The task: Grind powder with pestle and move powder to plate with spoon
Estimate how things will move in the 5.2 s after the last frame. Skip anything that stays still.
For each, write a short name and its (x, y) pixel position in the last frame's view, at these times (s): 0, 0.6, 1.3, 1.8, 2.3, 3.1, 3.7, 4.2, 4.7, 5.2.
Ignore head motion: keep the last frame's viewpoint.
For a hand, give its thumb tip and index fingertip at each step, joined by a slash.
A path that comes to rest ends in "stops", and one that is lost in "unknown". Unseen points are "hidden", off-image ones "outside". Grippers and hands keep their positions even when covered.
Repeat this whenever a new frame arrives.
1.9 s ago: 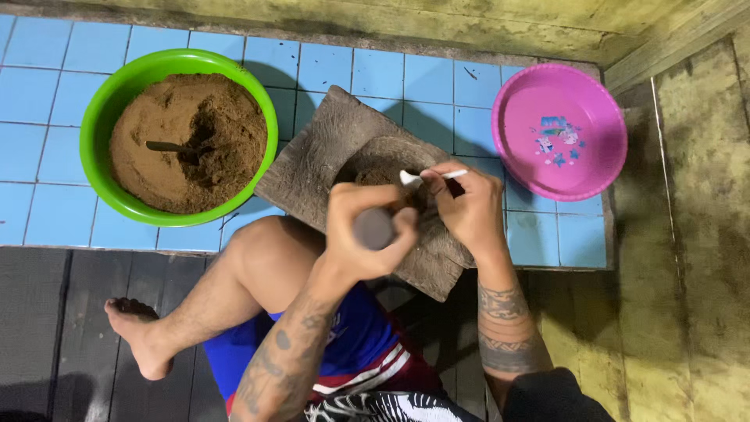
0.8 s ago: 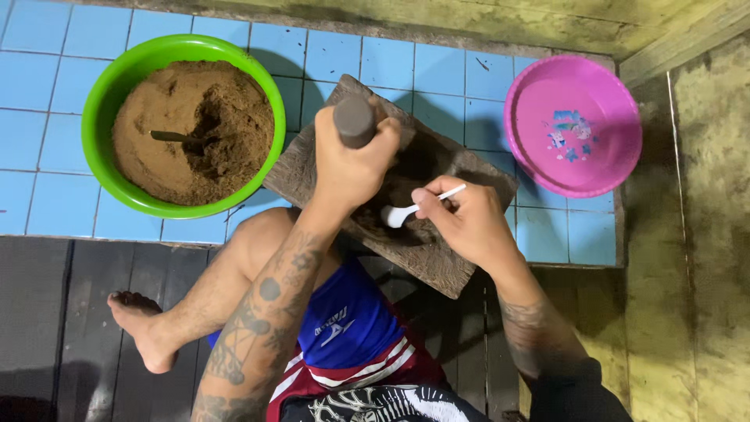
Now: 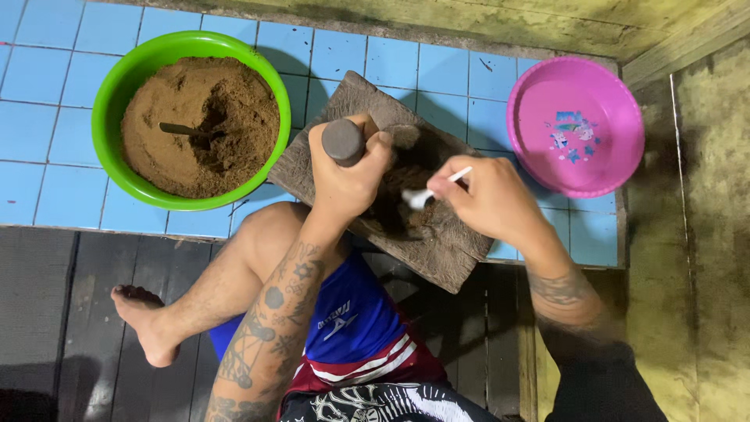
dark wooden pestle: (348, 145) (347, 180) (351, 231) (379, 253) (368, 259) (355, 240) (377, 260) (373, 269) (370, 270) (382, 253)
white plastic spoon: (437, 188) (448, 186) (443, 169) (445, 160) (451, 161) (444, 161) (436, 174) (430, 176) (420, 179) (456, 169)
left hand: (383, 129)/(361, 164) (380, 164)/(369, 191) (381, 209)/(365, 237) (412, 262)/(391, 274) (391, 324)/(379, 342) (373, 252)/(357, 278) (409, 295)/(396, 320) (405, 292)/(387, 316) (402, 285)/(389, 311) (424, 243)/(401, 268)
right hand: (437, 181)/(435, 187) (459, 177)/(450, 189) (437, 160)/(442, 168) (446, 163)/(441, 159) (454, 157)/(445, 160) (450, 157)/(447, 158) (432, 171)/(428, 180) (448, 180)/(425, 178) (430, 184)/(418, 181) (462, 167)/(453, 174)

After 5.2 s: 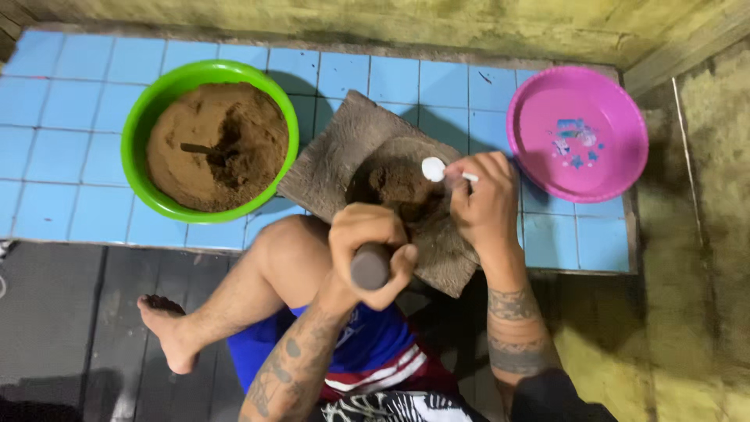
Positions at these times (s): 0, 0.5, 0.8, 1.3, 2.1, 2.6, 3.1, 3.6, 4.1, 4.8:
dark wooden pestle: (374, 252) (371, 241) (356, 267) (369, 267) (392, 245) (384, 267) (375, 268) (361, 264) (357, 272) (363, 237)
white plastic spoon: (450, 173) (451, 170) (425, 182) (430, 174) (422, 168) (432, 166) (437, 167) (427, 173) (423, 182) (427, 171)
left hand: (412, 242)/(393, 266) (403, 240)/(381, 255) (384, 294)/(369, 307) (395, 304)/(380, 316) (425, 256)/(406, 279) (422, 287)/(404, 307) (402, 289)/(390, 309) (391, 275)/(378, 300) (377, 293)/(366, 311) (392, 230)/(371, 244)
right hand: (455, 171)/(447, 178) (462, 179)/(449, 177) (425, 186)/(423, 188) (430, 174)/(423, 170) (427, 169)/(416, 165) (434, 163)/(429, 162) (436, 164)/(432, 169) (424, 169)/(423, 176) (422, 182)/(419, 185) (435, 173)/(423, 171)

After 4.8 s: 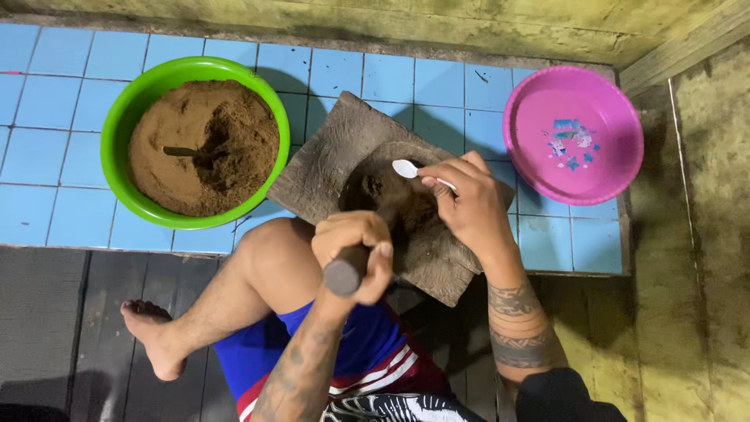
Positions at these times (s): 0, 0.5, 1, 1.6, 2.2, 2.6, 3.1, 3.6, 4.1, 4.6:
dark wooden pestle: (359, 249) (359, 249) (355, 251) (381, 270) (365, 242) (344, 269) (333, 239) (335, 241) (341, 248) (372, 247)
white plastic spoon: (424, 176) (430, 174) (435, 178) (424, 183) (424, 177) (430, 184) (421, 184) (403, 194) (421, 181) (433, 173)
left hand: (390, 242)/(368, 255) (386, 246)/(378, 272) (379, 255)/(372, 280) (405, 287)/(387, 308) (392, 243)/(384, 261) (374, 273)/(362, 299) (361, 220)/(355, 248) (361, 227)/(353, 254) (367, 236)/(357, 261) (396, 258)/(381, 278)
right hand: (433, 179)/(420, 176) (431, 171)/(424, 175) (436, 177)/(430, 183) (425, 179)/(422, 184) (424, 178)/(416, 179) (427, 175)/(429, 183) (413, 181)/(418, 182) (407, 192)/(401, 191) (419, 174)/(419, 179) (432, 172)/(428, 173)

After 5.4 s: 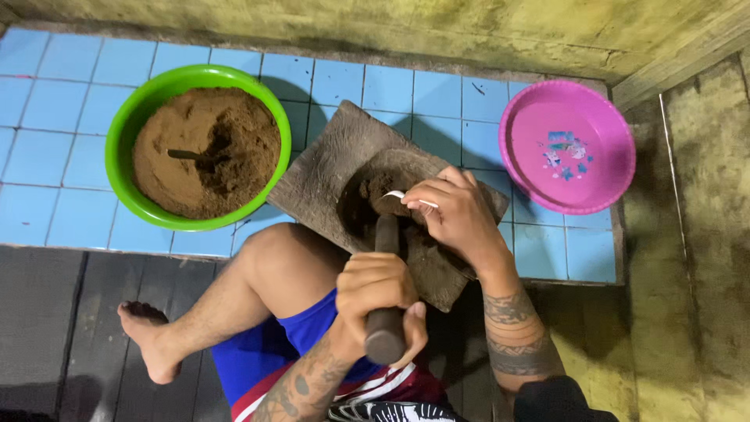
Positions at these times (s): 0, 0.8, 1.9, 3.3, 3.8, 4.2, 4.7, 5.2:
dark wooden pestle: (386, 287) (365, 267) (357, 256) (364, 273) (361, 285) (338, 297) (355, 283) (348, 272)
white plastic spoon: (411, 199) (419, 184) (438, 179) (425, 180) (422, 186) (415, 195) (447, 185) (425, 191)
left hand: (426, 302)/(404, 313) (397, 271)/(384, 290) (384, 251)/(373, 273) (395, 280)/(379, 303) (390, 294)/(379, 320) (362, 302)/(355, 321) (383, 304)/(369, 308) (374, 258)/(365, 291)
right hand: (417, 202)/(406, 204) (423, 184)/(415, 189) (438, 174)/(433, 183) (443, 191)/(419, 182) (431, 185)/(419, 189) (426, 193)/(411, 204) (450, 181)/(447, 185) (418, 186)/(418, 189)

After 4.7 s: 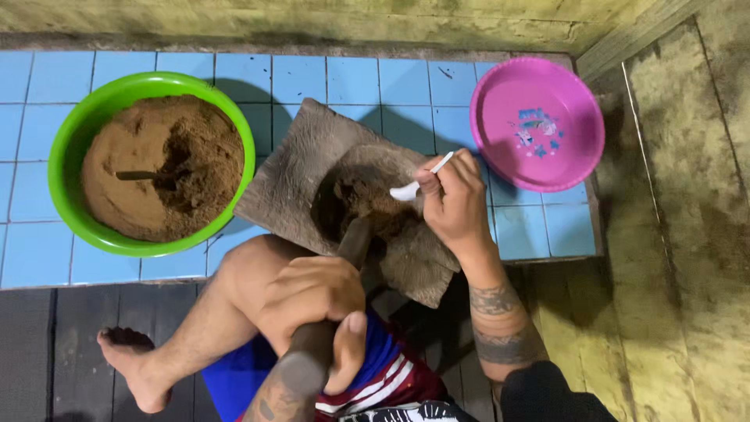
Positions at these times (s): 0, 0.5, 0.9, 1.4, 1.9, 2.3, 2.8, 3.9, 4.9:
dark wooden pestle: (330, 299) (322, 289) (288, 259) (325, 277) (314, 293) (327, 236) (331, 252) (346, 261) (327, 256)
white plastic spoon: (422, 179) (400, 188) (403, 184) (400, 189) (404, 169) (406, 170) (394, 188) (402, 184) (391, 188)
left hand: (362, 319)/(348, 324) (348, 271)/(342, 305) (302, 230)/(313, 254) (351, 245)/(350, 271) (338, 281)/(332, 301) (359, 223)/(343, 245) (349, 256)/(335, 277) (382, 267)/(365, 286) (350, 258)/(348, 276)
right hand: (425, 175)/(422, 179) (393, 184)/(393, 186) (402, 184)/(399, 183) (398, 187)/(395, 185) (414, 156)/(404, 161) (411, 175)/(402, 161) (409, 190)/(391, 190) (424, 192)/(400, 191) (407, 194)/(389, 194)

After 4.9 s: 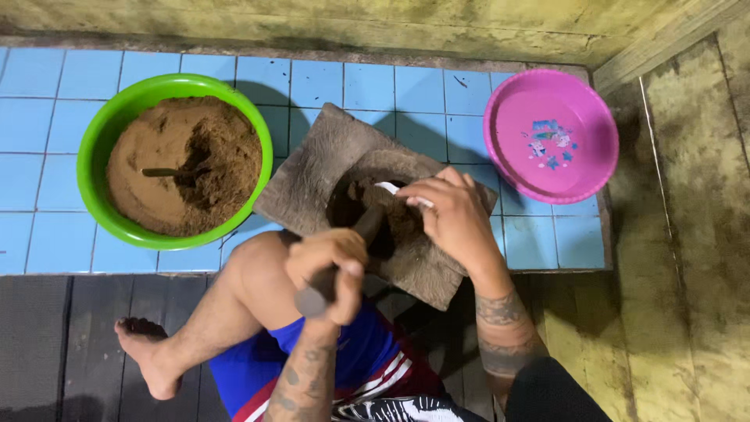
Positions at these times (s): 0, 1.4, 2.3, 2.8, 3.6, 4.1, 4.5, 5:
dark wooden pestle: (341, 258) (355, 324) (374, 295) (358, 292) (349, 296) (350, 275) (349, 289) (344, 307)
white plastic spoon: (403, 193) (408, 192) (406, 203) (406, 198) (397, 190) (373, 202) (402, 181) (419, 197)
left hand: (363, 262)/(360, 278) (387, 359)/(375, 368) (407, 278)/(389, 304) (388, 299)/(372, 315) (371, 311)/(364, 324) (373, 274)/(365, 293) (371, 296)/(366, 316) (373, 324)/(360, 340)
right hand: (418, 200)/(401, 199) (425, 197)/(402, 196) (415, 200)/(405, 211) (418, 203)/(399, 205) (398, 199)/(385, 187) (373, 198)/(370, 211) (405, 184)/(394, 184) (422, 200)/(414, 199)

